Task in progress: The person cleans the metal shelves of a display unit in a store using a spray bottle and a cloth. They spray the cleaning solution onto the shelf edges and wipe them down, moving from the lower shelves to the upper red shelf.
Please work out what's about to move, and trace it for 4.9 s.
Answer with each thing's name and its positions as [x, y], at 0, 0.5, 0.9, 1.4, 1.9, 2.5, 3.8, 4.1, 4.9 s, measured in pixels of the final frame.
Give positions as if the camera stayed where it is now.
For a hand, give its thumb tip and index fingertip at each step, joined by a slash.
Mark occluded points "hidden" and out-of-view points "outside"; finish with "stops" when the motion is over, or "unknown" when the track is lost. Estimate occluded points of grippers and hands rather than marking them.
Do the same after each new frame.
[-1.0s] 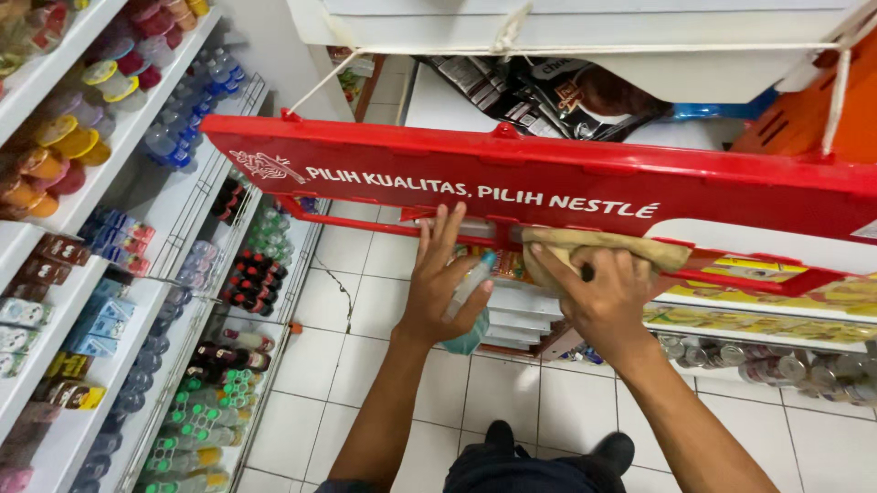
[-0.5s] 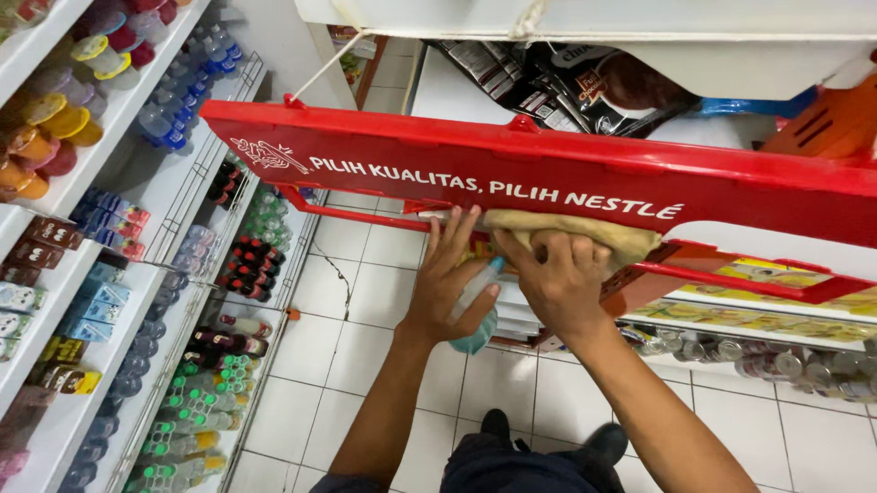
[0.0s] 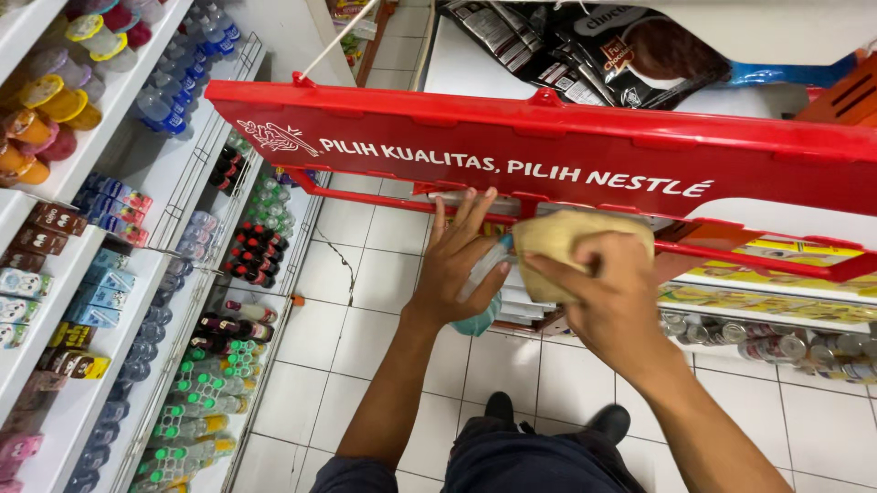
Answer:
tan cleaning cloth: [575, 251] [591, 214] [557, 181] [594, 221] [694, 266] outside outside outside outside
teal spray bottle: [480, 294] [479, 296] [477, 299] [476, 300] [546, 319] [748, 364] outside outside outside
left hand: [505, 267]/[500, 249] [506, 265]/[500, 247] [509, 265]/[508, 237] [509, 269]/[506, 251] [573, 296]/[573, 269] [790, 348]/[794, 318] outside outside outside
right hand: [570, 284]/[530, 256] [536, 232]/[510, 206] [511, 225]/[481, 189] [576, 270]/[528, 224] [659, 296]/[637, 259] outside outside outside outside

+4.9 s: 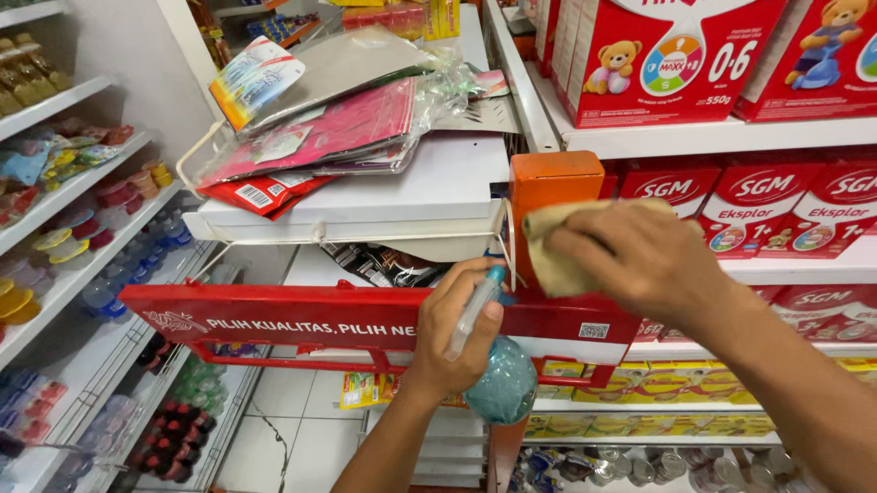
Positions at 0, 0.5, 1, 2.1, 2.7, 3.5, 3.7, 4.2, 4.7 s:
tan cleaning cloth: [578, 244] [579, 236] [595, 254] [575, 273] [596, 241] [581, 266] [598, 286] [590, 278] [618, 276]
teal spray bottle: [495, 362] [494, 361] [490, 359] [491, 354] [559, 352] [568, 387] [565, 389] [621, 395] [643, 396]
left hand: [500, 302]/[500, 287] [496, 305]/[496, 291] [491, 304]/[495, 290] [485, 304]/[486, 284] [578, 314]/[554, 296] [586, 344]/[563, 324] [587, 349]/[560, 330] [618, 340]/[590, 333] [638, 344]/[605, 332]
right hand: [582, 256]/[564, 235] [586, 251]/[565, 224] [593, 273]/[569, 249] [578, 288]/[557, 266] [588, 249]/[589, 227] [575, 281]/[574, 259] [585, 297]/[587, 271] [579, 289]/[580, 273] [596, 276]/[605, 257]

